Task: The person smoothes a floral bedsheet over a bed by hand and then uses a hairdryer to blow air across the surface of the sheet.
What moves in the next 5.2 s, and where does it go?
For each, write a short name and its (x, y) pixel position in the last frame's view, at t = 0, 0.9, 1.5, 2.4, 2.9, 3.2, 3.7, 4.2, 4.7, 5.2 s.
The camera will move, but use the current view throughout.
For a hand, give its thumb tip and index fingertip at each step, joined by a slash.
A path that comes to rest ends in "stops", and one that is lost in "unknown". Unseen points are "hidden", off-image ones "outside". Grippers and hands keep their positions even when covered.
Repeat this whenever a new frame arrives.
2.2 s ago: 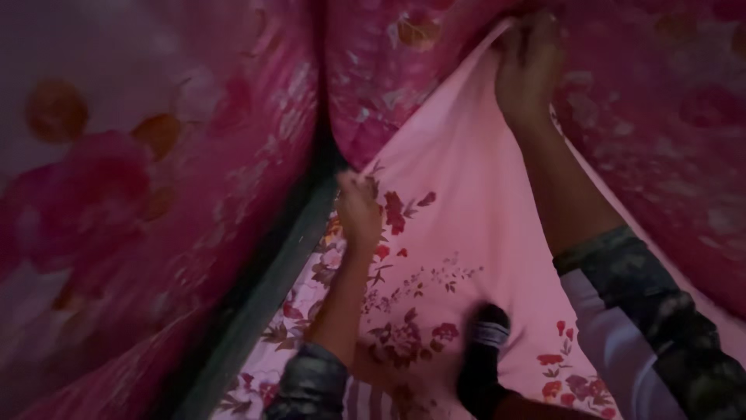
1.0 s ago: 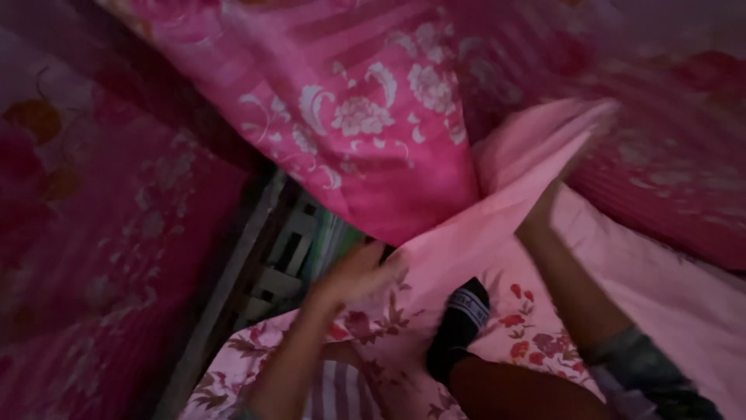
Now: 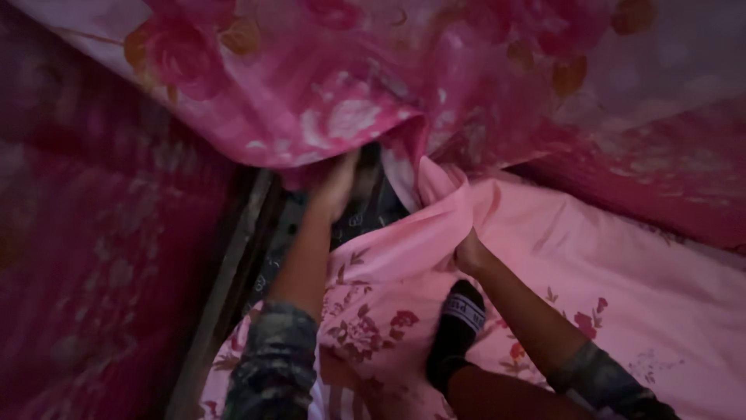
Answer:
pink floral bedsheet: (525, 268) (508, 297) (428, 268) (465, 244) (441, 290) (470, 307) (519, 317) (527, 311) (536, 301) (521, 315)
left hand: (354, 145)/(368, 147) (392, 264)/(397, 260) (399, 273)/(367, 206) (293, 228)/(282, 214) (286, 241)/(279, 233) (317, 242)/(295, 224) (482, 222)/(486, 218) (484, 208)/(486, 175) (499, 261)/(499, 211) (505, 247)/(481, 224)
right hand: (428, 209)/(456, 169) (385, 203)/(391, 151) (388, 170)/(387, 163) (340, 203)/(356, 157) (441, 224)/(427, 197) (560, 296)/(555, 280) (595, 272)/(596, 256) (591, 237)/(595, 226) (577, 263)/(582, 244) (582, 263)/(577, 258)

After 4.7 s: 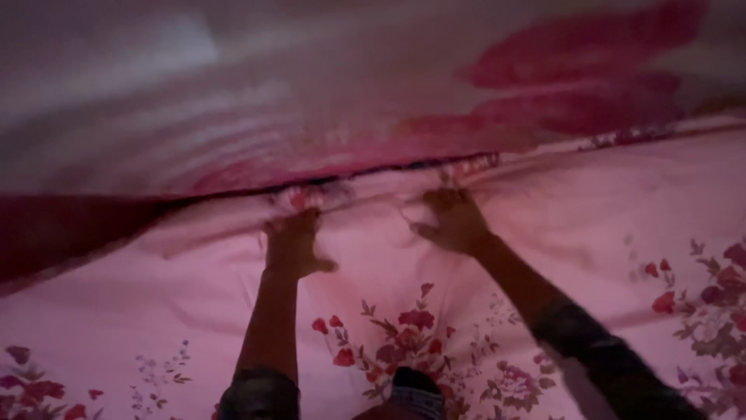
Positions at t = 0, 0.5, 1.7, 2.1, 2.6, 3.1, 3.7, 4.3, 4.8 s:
pink floral bedsheet: (385, 292) (385, 305) (357, 295) (414, 289) (463, 282) (498, 294) (509, 355) outside outside
left hand: (334, 267)/(315, 209) (327, 254)/(311, 227) (235, 210)/(225, 203) (371, 228)/(369, 206) (442, 200)/(443, 187) (483, 206)/(486, 169) (460, 229)/(468, 187) (360, 354)/(359, 309) (294, 376)/(312, 344)
right hand: (413, 228)/(418, 198) (426, 219)/(436, 201) (340, 225)/(352, 192) (493, 239)/(507, 212) (608, 227)/(615, 208) (585, 192)/(599, 161) (548, 280)/(557, 223) (433, 348)/(472, 338) (384, 353)/(413, 318)

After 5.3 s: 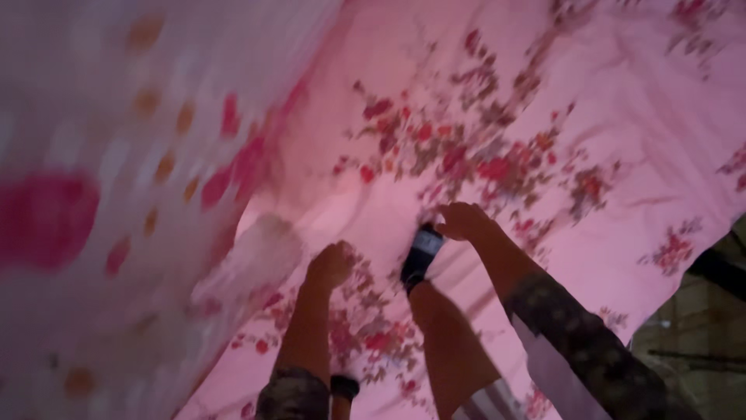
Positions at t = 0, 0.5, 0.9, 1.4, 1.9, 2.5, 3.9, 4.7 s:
pink floral bedsheet: (478, 175) (478, 175) (478, 175) (478, 175) outside outside outside outside
left hand: (352, 256)/(343, 245) (387, 116)/(378, 109) (390, 40)/(377, 38) outside outside outside outside outside
right hand: (439, 228)/(439, 208) (505, 151)/(507, 133) (521, 56)/(519, 43) outside outside outside outside outside

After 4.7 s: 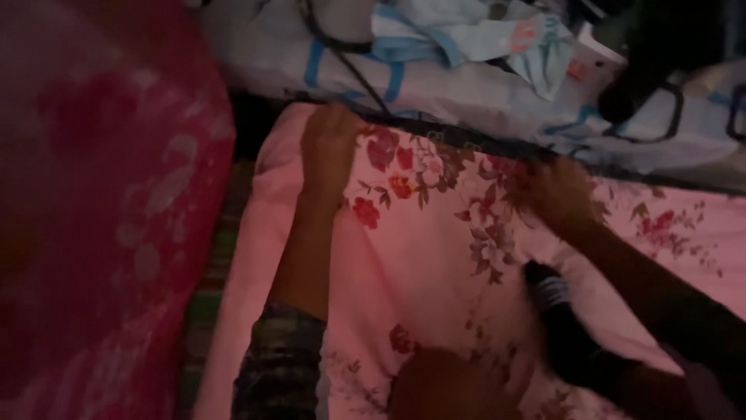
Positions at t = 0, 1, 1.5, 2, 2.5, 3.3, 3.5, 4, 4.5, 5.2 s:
pink floral bedsheet: (443, 268) (465, 286) (470, 295) (473, 294) (481, 287) (473, 291) (490, 290) (510, 276) (533, 282) (517, 274)
left hand: (358, 128)/(360, 125) (349, 119)/(346, 119) (568, 172)/(582, 159) (586, 147)/(587, 145) (587, 182)/(600, 162) (598, 174)/(593, 168) (620, 196)/(634, 181) (650, 183)/(648, 182) (642, 188)/(643, 169) (606, 200)/(613, 171)
right hand: (521, 183)/(535, 169) (647, 209)/(658, 182) (652, 194)/(658, 179) (644, 195)/(643, 188) (702, 183)/(695, 186) (670, 167)/(693, 163) (683, 181)/(694, 172) outside outside (724, 210)/(718, 208)

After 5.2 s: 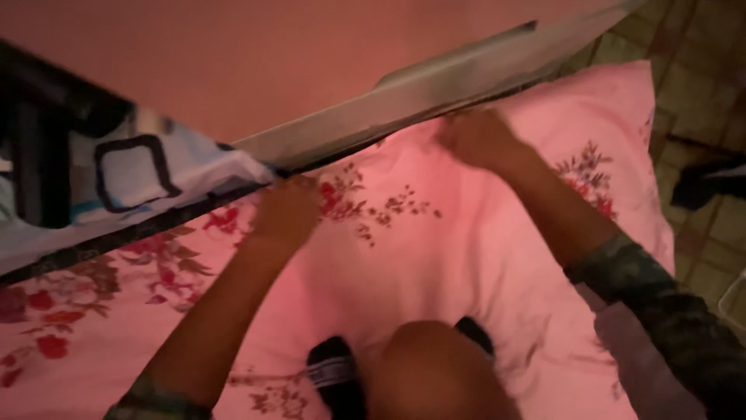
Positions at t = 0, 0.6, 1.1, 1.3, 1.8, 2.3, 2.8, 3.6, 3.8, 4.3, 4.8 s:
pink floral bedsheet: (396, 257) (419, 268) (466, 253) (499, 256) (504, 235) (515, 231) (520, 211) (548, 212) (463, 253) (433, 336) outside
left hand: (312, 201)/(298, 175) (341, 193)/(318, 163) (399, 180)/(392, 174) (500, 149)/(499, 129) (476, 126)/(466, 113) (541, 79)/(527, 84) (557, 105)/(539, 105) (532, 137)/(516, 133) (512, 177)/(503, 174) (487, 251)/(476, 242) (504, 376)/(492, 377)
right hand: (438, 142)/(445, 137) (455, 165)/(466, 131) (525, 155)/(543, 115) (572, 155)/(590, 114) (586, 155)/(580, 136) (647, 156)/(640, 150) outside (602, 143)/(585, 123) (548, 187)/(534, 169) (481, 246)/(481, 247) (482, 261)/(470, 247)

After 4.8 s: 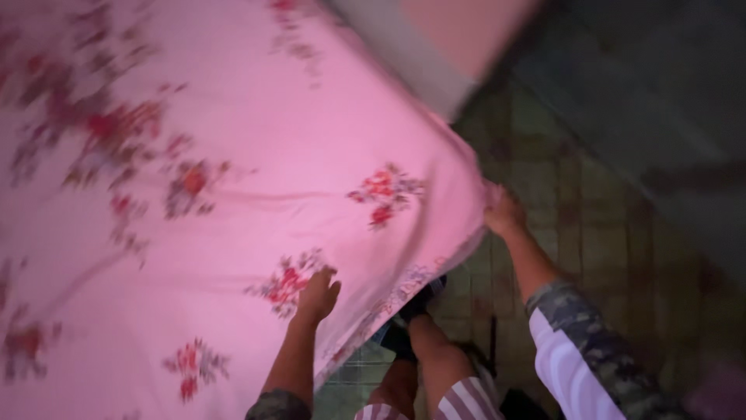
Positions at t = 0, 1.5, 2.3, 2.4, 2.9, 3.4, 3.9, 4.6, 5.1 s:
pink floral bedsheet: (221, 198) (199, 300) (154, 350) (145, 350) (81, 347) (59, 400) (62, 405) (66, 397) (115, 361)
left hand: (338, 284)/(333, 272) (285, 406)/(281, 398) outside outside outside outside outside outside outside
right hand: (484, 205)/(499, 181) (341, 314)/(313, 311) (288, 390)/(287, 380) (291, 404)/(299, 397) (145, 396)/(148, 383) outside outside outside outside/(117, 409)

